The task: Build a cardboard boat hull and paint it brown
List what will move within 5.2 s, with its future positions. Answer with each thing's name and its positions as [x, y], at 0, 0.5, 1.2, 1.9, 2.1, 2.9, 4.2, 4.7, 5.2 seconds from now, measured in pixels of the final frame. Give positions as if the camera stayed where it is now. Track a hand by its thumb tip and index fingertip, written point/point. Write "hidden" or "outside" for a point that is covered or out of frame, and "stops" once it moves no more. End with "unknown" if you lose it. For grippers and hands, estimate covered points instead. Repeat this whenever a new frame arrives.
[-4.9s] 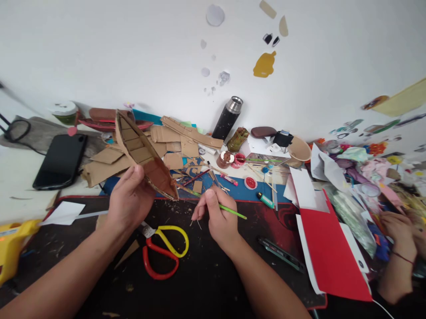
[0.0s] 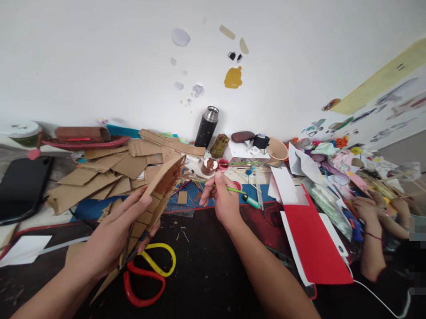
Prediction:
green-handled paintbrush: [214, 183] [221, 173] [222, 174] [216, 186] [220, 183] [221, 180] [218, 182] [226, 173] [218, 185]
right hand: [220, 169]/[209, 184] [230, 159]/[218, 172] [231, 159]/[219, 172] [222, 171]/[212, 186] [227, 166]/[217, 181] [229, 164]/[219, 180] [221, 165]/[210, 180] [237, 158]/[224, 172] [222, 171]/[210, 186]

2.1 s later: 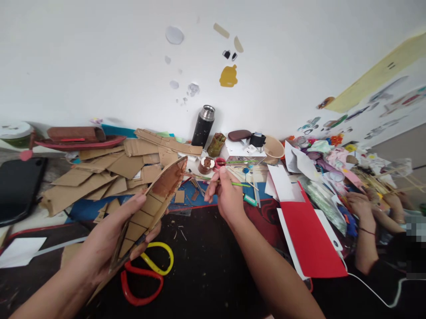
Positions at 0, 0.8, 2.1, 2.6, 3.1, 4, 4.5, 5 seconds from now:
green-handled paintbrush: [216, 181] [218, 178] [215, 180] [222, 172] [214, 184] [212, 190] stops
right hand: [223, 165]/[214, 180] [225, 162]/[215, 178] [217, 163]/[207, 179] [233, 156]/[221, 170] [218, 169]/[207, 185] [212, 175]/[203, 190] [217, 172]/[207, 187] [218, 172]/[208, 188]

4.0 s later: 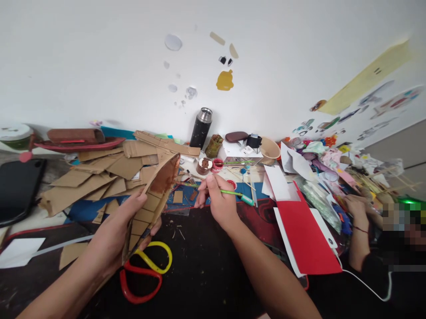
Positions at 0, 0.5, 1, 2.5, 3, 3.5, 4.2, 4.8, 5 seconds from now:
green-handled paintbrush: [209, 189] [210, 185] [209, 188] [205, 195] [205, 193] [207, 190] [204, 195] [214, 178] [216, 175]
left hand: [156, 193]/[156, 202] [155, 194]/[159, 194] [154, 194]/[156, 188] unknown
right hand: [209, 174]/[201, 190] [214, 171]/[204, 187] [216, 172]/[206, 188] [209, 177]/[200, 194] [209, 176]/[200, 193] [209, 174]/[200, 191] [206, 178]/[197, 195] [221, 162]/[212, 177] [226, 159]/[216, 174]

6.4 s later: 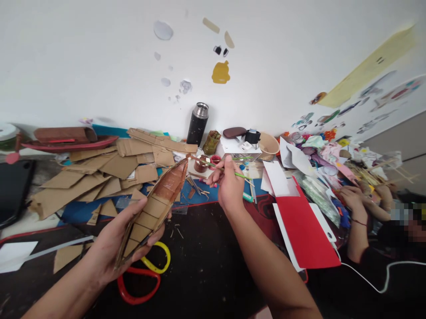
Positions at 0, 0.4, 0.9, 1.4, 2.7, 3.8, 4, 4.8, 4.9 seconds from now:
green-handled paintbrush: [219, 167] [217, 170] [218, 169] [215, 173] [210, 174] [198, 181] [201, 175] [198, 181] [200, 180]
right hand: [229, 153]/[217, 168] [227, 155]/[215, 170] [227, 154]/[215, 169] [224, 158]/[212, 173] [219, 157]/[209, 173] [210, 162]/[200, 179] [214, 160]/[204, 176] [210, 163]/[200, 181] [211, 162]/[201, 180]

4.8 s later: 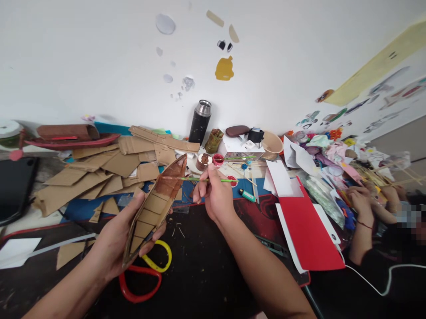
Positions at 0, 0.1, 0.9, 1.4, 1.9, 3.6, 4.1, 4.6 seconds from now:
cardboard boat hull: [154, 209] [154, 208] [155, 209] [154, 209] [156, 209] [143, 204] stops
green-handled paintbrush: [200, 180] [202, 179] [203, 179] [199, 182] [215, 171] [202, 186] [212, 175] [214, 170]
left hand: [156, 192]/[166, 216] [155, 192]/[165, 217] [154, 192]/[166, 214] [154, 192]/[165, 213] [159, 197]/[168, 217] [149, 197]/[162, 203] [145, 197]/[158, 196] [149, 200]/[160, 201]
right hand: [212, 162]/[202, 180] [214, 161]/[203, 179] [214, 161]/[204, 179] [212, 162]/[202, 181] [225, 155]/[215, 171] [218, 163]/[208, 183] [226, 155]/[218, 174] [230, 152]/[222, 171]

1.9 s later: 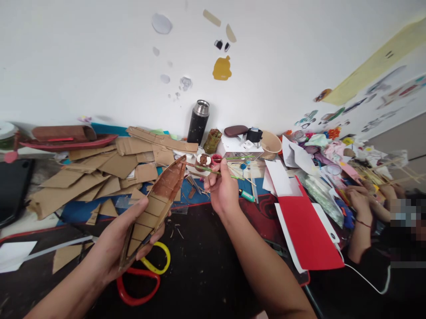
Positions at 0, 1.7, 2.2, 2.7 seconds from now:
cardboard boat hull: [153, 211] [140, 206] stops
green-handled paintbrush: [213, 171] [201, 186] [211, 175] [212, 171]
left hand: [156, 199]/[166, 218] [146, 198]/[160, 204] [143, 199]/[156, 197] [146, 201]/[158, 202]
right hand: [224, 155]/[213, 171] [216, 163]/[207, 183] [224, 155]/[217, 174] [228, 152]/[220, 171]

